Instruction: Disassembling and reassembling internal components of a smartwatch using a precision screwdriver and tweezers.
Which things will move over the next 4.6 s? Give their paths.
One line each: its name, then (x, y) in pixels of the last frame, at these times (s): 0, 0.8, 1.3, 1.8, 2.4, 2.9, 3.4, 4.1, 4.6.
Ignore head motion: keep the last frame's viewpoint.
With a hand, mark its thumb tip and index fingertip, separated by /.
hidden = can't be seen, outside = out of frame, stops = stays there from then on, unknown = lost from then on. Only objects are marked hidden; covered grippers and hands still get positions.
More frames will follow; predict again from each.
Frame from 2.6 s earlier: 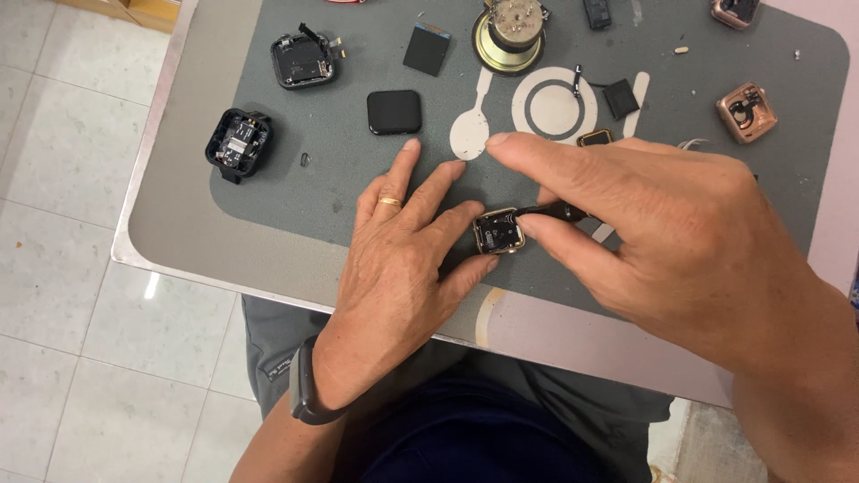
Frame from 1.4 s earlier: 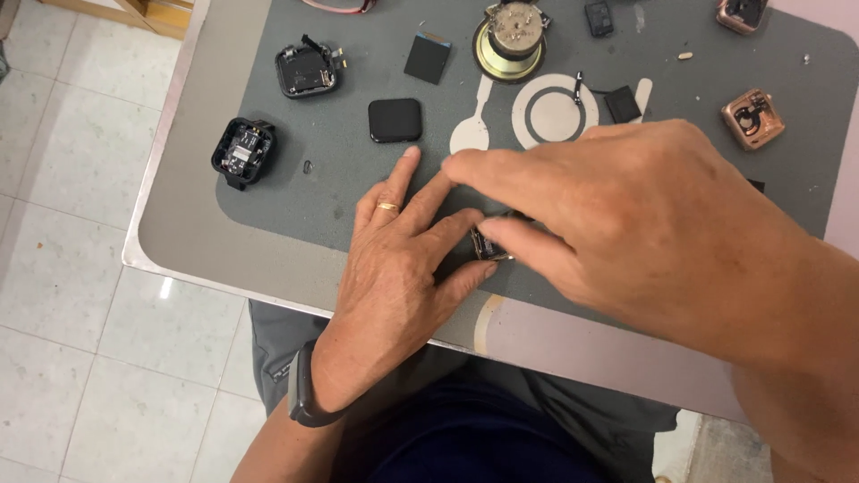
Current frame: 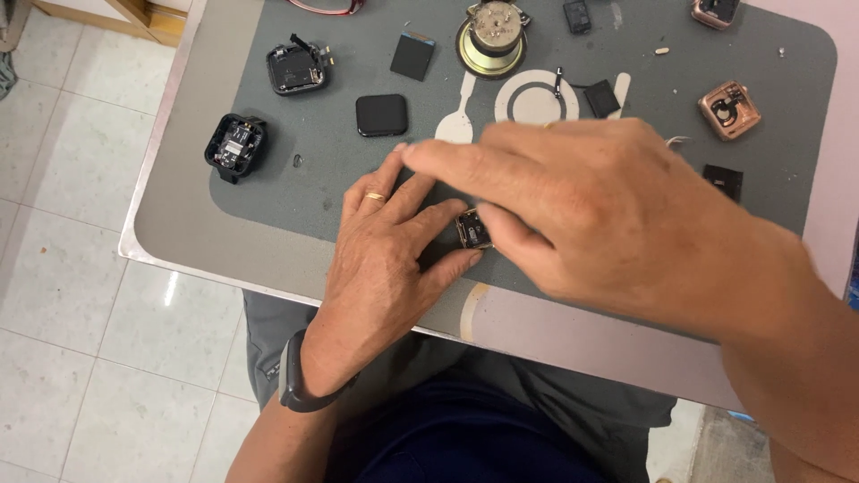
left hand: (481, 251)/(464, 210) (482, 247)/(472, 202) (472, 255)/(474, 219) (474, 250)/(476, 205) (474, 259)/(476, 215) (477, 261)/(475, 209) (477, 262)/(481, 209) (476, 261)/(478, 210) (475, 260)/(471, 201)
right hand: (494, 176)/(420, 158) (516, 163)/(435, 171) (493, 202)/(465, 198) (543, 212)/(459, 232) (505, 193)/(447, 187) (480, 200)/(442, 204) (469, 202)/(441, 191) (477, 199)/(433, 188) (496, 208)/(421, 190)

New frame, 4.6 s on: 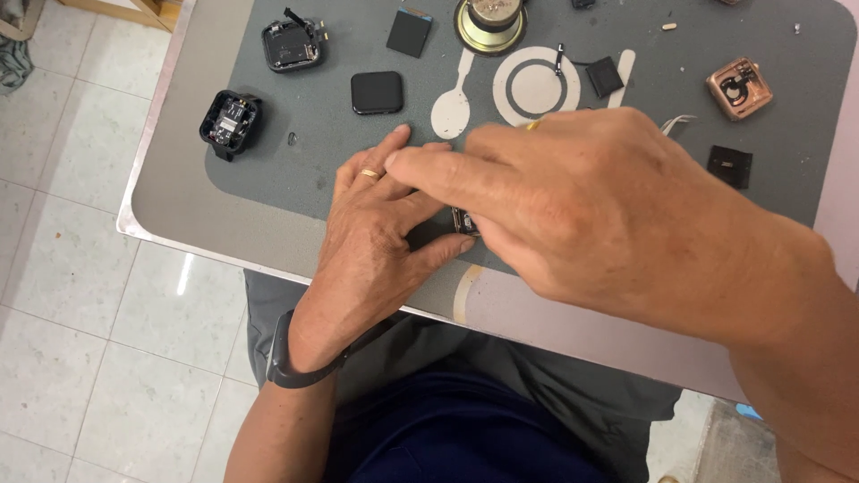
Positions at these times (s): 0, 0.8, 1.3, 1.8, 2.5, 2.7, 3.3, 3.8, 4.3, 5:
left hand: (471, 242)/(468, 181) (471, 241)/(473, 192) (473, 242)/(474, 191) (476, 238)/(460, 212) (474, 241)/(471, 198) (473, 239)/(466, 189) (475, 242)/(469, 198) (472, 243)/(473, 193) (474, 241)/(465, 200) (478, 242)/(473, 199)
right hand: (488, 183)/(410, 161) (472, 172)/(432, 167) (461, 159)/(434, 170) (438, 165)/(431, 156) (472, 152)/(504, 189) (507, 189)/(417, 189) (462, 169)/(472, 128) (503, 205)/(424, 182) (490, 186)/(466, 182) (474, 142)/(454, 160)

